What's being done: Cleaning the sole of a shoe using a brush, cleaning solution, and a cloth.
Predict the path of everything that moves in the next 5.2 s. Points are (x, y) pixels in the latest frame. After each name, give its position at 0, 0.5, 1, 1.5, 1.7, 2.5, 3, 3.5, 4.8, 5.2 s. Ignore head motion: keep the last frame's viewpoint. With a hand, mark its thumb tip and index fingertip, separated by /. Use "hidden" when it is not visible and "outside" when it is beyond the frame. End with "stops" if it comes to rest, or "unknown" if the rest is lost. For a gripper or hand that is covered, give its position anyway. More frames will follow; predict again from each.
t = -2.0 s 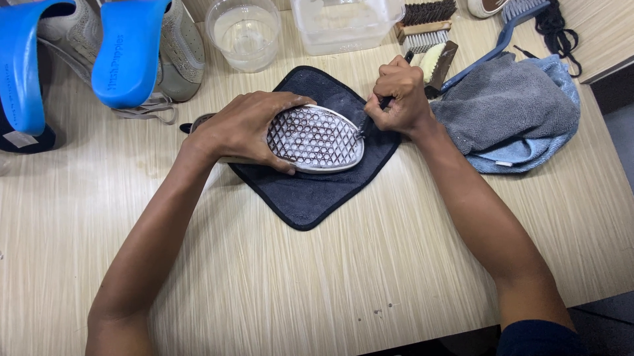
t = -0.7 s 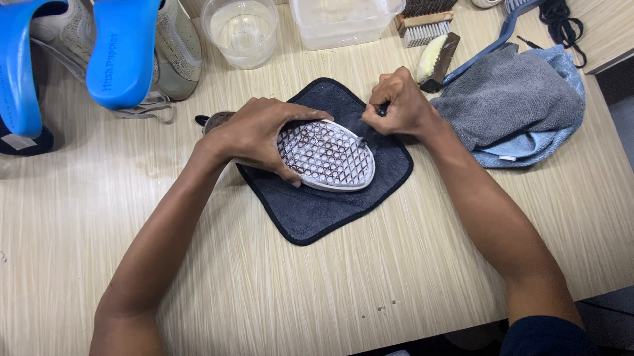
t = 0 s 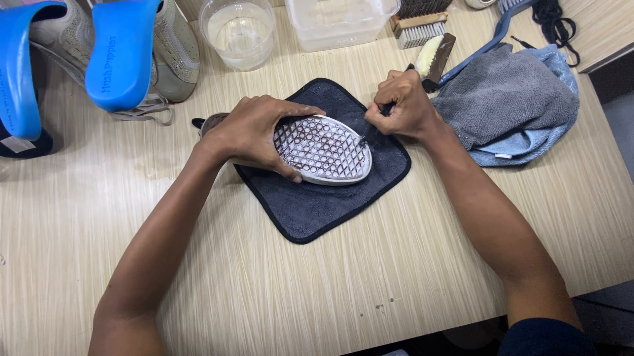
sneaker with brown waffle sole: (304, 146) (304, 137) (313, 129) (316, 116) (317, 114) (313, 113) (314, 112) (312, 112) (322, 113) (321, 114)
small black scrubbing brush: (386, 108) (390, 97) (379, 72) (400, 43) (399, 40) (399, 4) outside (389, 104) (388, 105) (397, 103)
dark navy square cloth: (319, 164) (319, 164) (328, 148) (333, 137) (337, 133) (337, 133) (337, 133) (336, 132) (344, 124) (345, 123)
left hand: (298, 185)/(321, 111) (305, 174)/(314, 101) (323, 172)/(300, 87) (315, 155)/(297, 86) (322, 151)/(300, 86) (304, 156)/(301, 87) (304, 154)/(300, 85) (308, 150)/(299, 82) (321, 154)/(300, 91) (321, 154)/(299, 91)
right hand: (369, 102)/(390, 120) (375, 90)/(393, 108) (354, 67)/(364, 70) (391, 41)/(390, 29) (394, 39)/(392, 20) outside outside (359, 81)/(382, 107) (370, 94)/(378, 114) (374, 97)/(381, 115)

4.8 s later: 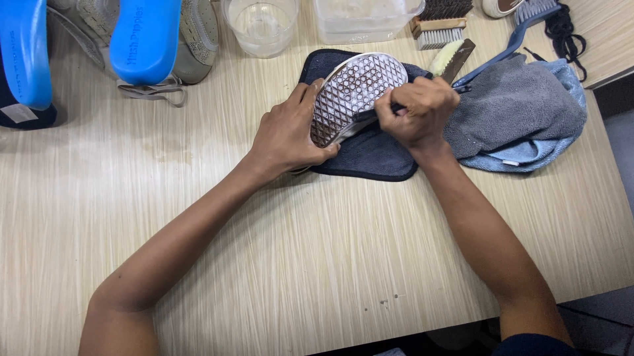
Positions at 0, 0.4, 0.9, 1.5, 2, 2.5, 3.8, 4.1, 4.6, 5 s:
small black scrubbing brush: (404, 105) (413, 104) (411, 98) (409, 96) (386, 110) (393, 111) (432, 101) (417, 101) (399, 113) (419, 97)
right hand: (387, 93)/(393, 114) (391, 96)/(395, 114) (387, 88)/(393, 110) (385, 87)/(393, 107) (375, 98)/(383, 115) (379, 99)/(384, 118) (411, 85)/(417, 110) (401, 86)/(403, 108) (386, 97)/(392, 117) (398, 85)/(401, 107)

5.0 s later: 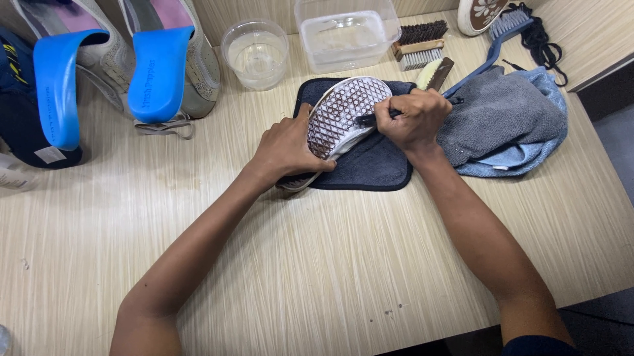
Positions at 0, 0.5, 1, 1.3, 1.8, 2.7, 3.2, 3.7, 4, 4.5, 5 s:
sneaker with brown waffle sole: (334, 125) (332, 122) (332, 124) (331, 114) (334, 106) (336, 104) (339, 101) (341, 103) (339, 102) (333, 107) (336, 110)
small black scrubbing brush: (405, 112) (396, 116) (378, 133) (405, 101) (418, 78) (390, 15) (389, 6) (408, 37) (419, 35) (376, 89) (388, 83)
left hand: (336, 165)/(310, 114) (335, 164)/(309, 113) (334, 168)/(308, 114) (321, 158)/(308, 97) (305, 154)/(309, 82) (306, 149)/(316, 88) (309, 148)/(313, 87) (308, 148)/(314, 88) (309, 149)/(314, 88) (306, 148)/(317, 88) (309, 153)/(319, 96)
right hand: (385, 102)/(390, 122) (380, 104)/(385, 126) (363, 117)/(373, 137) (394, 82)/(399, 112) (420, 71)/(416, 80) (371, 12)/(370, 9) outside/(375, 4) (374, 20)/(395, 40) (376, 25)/(401, 35) (334, 82)/(361, 96) (359, 73)/(367, 93)

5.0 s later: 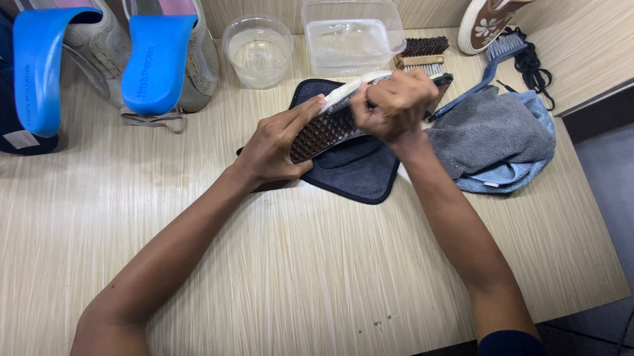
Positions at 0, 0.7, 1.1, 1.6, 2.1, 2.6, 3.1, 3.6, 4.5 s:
small black scrubbing brush: (392, 94) (393, 98) (414, 83) (401, 97) (421, 88) (387, 105) (405, 91) (415, 88) (416, 88)
right hand: (364, 83)/(370, 103) (374, 81)/(377, 101) (397, 68)/(399, 90) (390, 79)/(387, 102) (404, 66)/(402, 93) (364, 87)/(366, 109) (385, 77)/(385, 97) (395, 72)/(390, 94) (374, 82)/(370, 105)

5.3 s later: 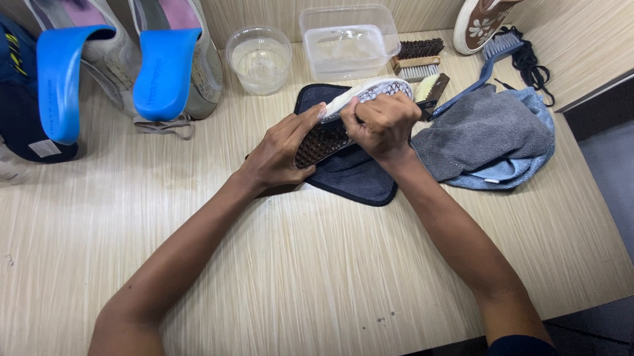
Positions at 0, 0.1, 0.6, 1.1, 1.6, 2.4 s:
small black scrubbing brush: (374, 117) (404, 98) (371, 113) (421, 88) (390, 105) (419, 90)
right hand: (366, 93)/(363, 116) (389, 82)/(385, 104) (368, 97)/(366, 119) (401, 66)/(400, 94) (376, 80)/(377, 109) (397, 66)/(396, 98)

